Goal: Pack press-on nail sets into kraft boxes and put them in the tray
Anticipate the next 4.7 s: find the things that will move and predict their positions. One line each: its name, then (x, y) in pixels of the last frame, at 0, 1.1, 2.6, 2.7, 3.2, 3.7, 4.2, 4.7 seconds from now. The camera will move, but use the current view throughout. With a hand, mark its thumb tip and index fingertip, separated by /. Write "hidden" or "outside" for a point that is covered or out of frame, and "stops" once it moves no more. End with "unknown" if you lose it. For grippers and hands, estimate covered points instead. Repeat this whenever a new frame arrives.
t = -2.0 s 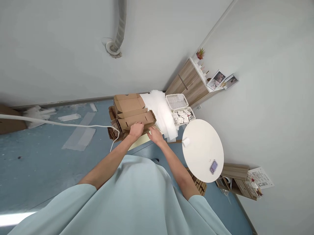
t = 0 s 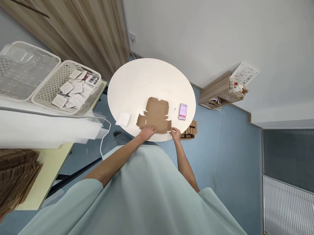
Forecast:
left hand: (150, 132)/(157, 130) (142, 128)/(144, 124) (139, 125)/(139, 125) (139, 126)/(139, 125) (140, 125)/(139, 125) (141, 126)/(140, 125) (145, 125)/(144, 126) (138, 121)/(138, 121)
right hand: (172, 128)/(171, 127) (155, 134)/(160, 119) (151, 133)/(155, 117) (152, 133)/(156, 117) (165, 130)/(166, 130) (160, 127)/(160, 127) (164, 126)/(163, 127) (165, 123)/(167, 124)

